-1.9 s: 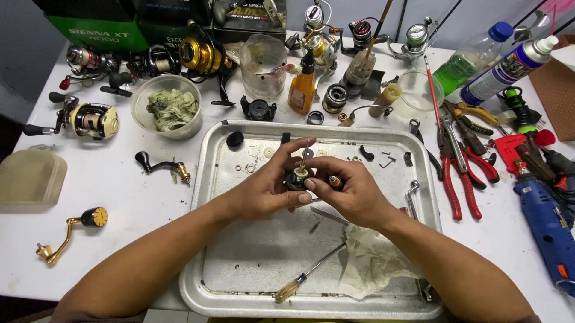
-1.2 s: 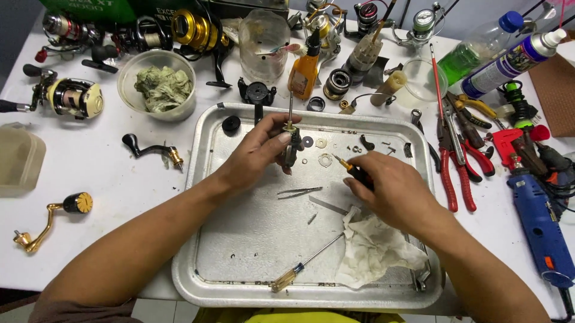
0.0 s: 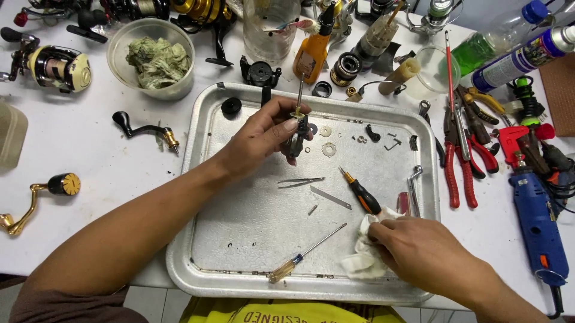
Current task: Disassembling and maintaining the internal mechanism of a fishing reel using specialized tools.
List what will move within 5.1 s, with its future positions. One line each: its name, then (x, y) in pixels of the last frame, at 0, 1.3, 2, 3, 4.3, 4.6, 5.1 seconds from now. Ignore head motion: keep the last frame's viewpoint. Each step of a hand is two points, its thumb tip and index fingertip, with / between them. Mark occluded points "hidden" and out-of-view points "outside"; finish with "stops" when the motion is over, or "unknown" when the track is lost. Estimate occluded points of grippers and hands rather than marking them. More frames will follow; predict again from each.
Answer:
dark fishing reel body with shaft: (297, 133) (313, 158) (353, 134) (326, 129) (343, 137) (341, 140) (344, 145)
metal tweezers: (301, 182) (375, 136) (459, 122) (420, 148) (418, 144) (414, 154) (412, 157)
crumpled white tissue: (370, 247) (386, 251) stops
left hand: (295, 126)/(308, 111) (302, 161)/(331, 127) (355, 152)/(362, 106) (355, 145)/(343, 111) (338, 138)/(361, 113) (340, 135)/(359, 118) (345, 139)/(362, 121)
right hand: (375, 248)/(380, 243) (370, 147)/(368, 126) (441, 133)/(457, 114) (389, 160)/(405, 143) (383, 146)/(399, 129) (378, 150)/(391, 135) (377, 153)/(389, 138)

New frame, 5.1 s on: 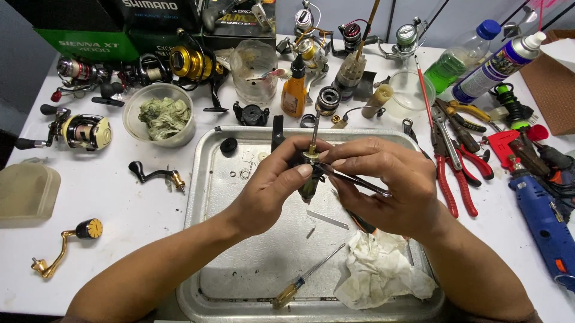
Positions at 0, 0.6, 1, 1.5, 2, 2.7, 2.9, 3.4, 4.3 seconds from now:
metal tweezers: (357, 180) (357, 183) (353, 187) (349, 194) (347, 187) (349, 179) (350, 173) (356, 162) (366, 141)
left hand: (309, 169)/(327, 151) (305, 167)/(325, 152) (306, 165)/(323, 158) (307, 164)/(324, 159) (306, 162)/(322, 156) (309, 161)/(322, 159) (310, 161)/(322, 160) (314, 164)/(325, 171) (304, 157)/(323, 160)
right hand: (332, 179)/(336, 166) (330, 179)/(337, 168) (327, 181)/(335, 172) (324, 186)/(331, 176) (324, 181)/(331, 172) (326, 175)/(332, 167) (326, 173)/(330, 166) (327, 172)/(331, 159) (347, 158)/(349, 141)

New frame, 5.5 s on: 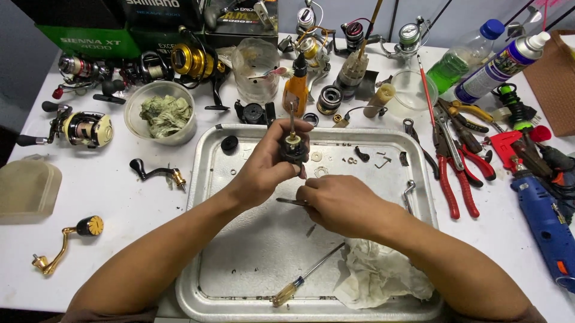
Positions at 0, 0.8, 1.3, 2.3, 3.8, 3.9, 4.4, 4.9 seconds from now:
dark fishing reel body with shaft: (293, 151) (298, 152) (298, 151) (293, 150) (292, 167) (293, 168) (280, 153) (286, 161)
metal tweezers: (296, 202) (287, 215) stops
left hand: (293, 172)/(308, 129) (308, 167)/(312, 134) (308, 167)/(312, 133) (303, 164)/(305, 128) (305, 174)/(307, 132) (308, 175)/(311, 133) (305, 157)/(302, 153) (309, 165)/(304, 160)
right hand: (311, 208)/(306, 202) (315, 167)/(308, 148) (317, 165)/(309, 158) (325, 159)/(317, 149) (315, 168)/(314, 159) (309, 172)/(310, 159) (338, 193)/(351, 186) (332, 186)/(337, 177)

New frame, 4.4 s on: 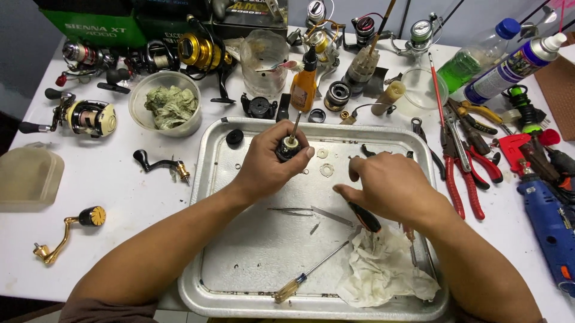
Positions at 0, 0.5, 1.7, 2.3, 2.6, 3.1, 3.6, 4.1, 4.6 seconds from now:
dark fishing reel body with shaft: (288, 149) (294, 157) (311, 182) (307, 182) (300, 163) (296, 164) (301, 167) (304, 179) (293, 160)
left hand: (313, 154)/(310, 149) (317, 162)/(312, 157) (328, 184)/(319, 184) (325, 180)/(316, 182) (327, 179)/(312, 164) (317, 173)/(313, 160) (318, 183)/(314, 164) (320, 192)/(315, 172) (313, 169)/(305, 154)
right hand: (345, 191)/(357, 185) (339, 184)/(344, 175) (319, 175)/(324, 187) (318, 173)/(323, 188) (338, 152)/(332, 164) (319, 164)/(319, 162) (322, 167)/(319, 158) (314, 173)/(316, 180) (329, 154)/(329, 169)

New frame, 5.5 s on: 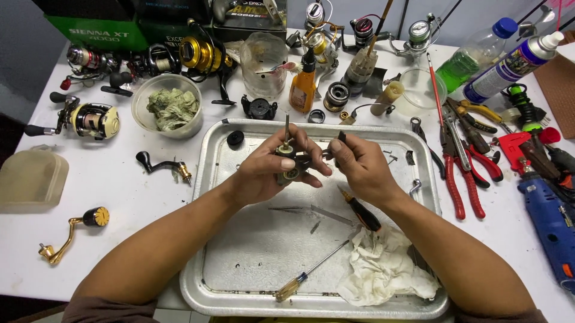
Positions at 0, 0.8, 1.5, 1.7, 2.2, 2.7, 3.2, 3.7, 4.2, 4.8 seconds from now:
dark fishing reel body with shaft: (292, 165) (298, 164) (297, 168) (287, 151) (282, 134) (279, 130) (282, 128) (282, 130) (285, 129) (289, 134)
black and orange screwdriver: (362, 211) (362, 211) (362, 211) (362, 211) (355, 203) (310, 165) (316, 166) (319, 163) stops
left hand: (291, 165)/(303, 147) (304, 153)/(322, 135) (299, 139)/(324, 146) (282, 122)/(310, 126) (274, 118)/(295, 105) (260, 112)/(288, 100) (259, 111)/(289, 99) (264, 114)/(285, 111) (271, 114)/(286, 111) (276, 121)/(288, 118)
right hand: (337, 140)/(330, 160) (345, 131)/(339, 156) (349, 129)/(335, 152) (337, 143)/(352, 161) (357, 214)/(367, 207) (327, 169)/(312, 174) (325, 167)/(311, 172) (324, 166)/(312, 167) (321, 165)/(310, 158) (319, 163)/(306, 151)

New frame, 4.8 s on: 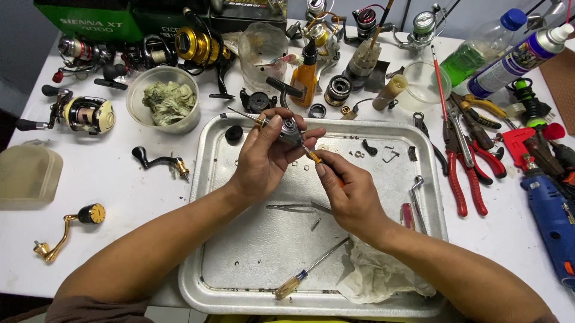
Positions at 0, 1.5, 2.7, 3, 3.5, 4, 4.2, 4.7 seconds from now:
dark fishing reel body with shaft: (288, 131) (335, 149) (304, 172) (268, 142) (273, 160) (304, 155) (311, 152) (296, 182)
black and orange screwdriver: (326, 168) (363, 161) (340, 180) (347, 173) (343, 186) (351, 156) (355, 150) (362, 174)
left hand: (275, 117)/(287, 114) (336, 181)/(333, 147) (319, 185)/(343, 145) (274, 139)/(298, 149) (287, 171)/(303, 176) (314, 176)/(320, 125) (290, 178)/(320, 127) (324, 187)/(308, 191)
right hand: (320, 161)/(306, 148) (335, 158)/(339, 138) (309, 183)/(308, 170) (333, 173)/(326, 158) (329, 185)/(319, 174) (343, 152)/(339, 148) (349, 147)/(346, 141) (350, 173)/(342, 149)

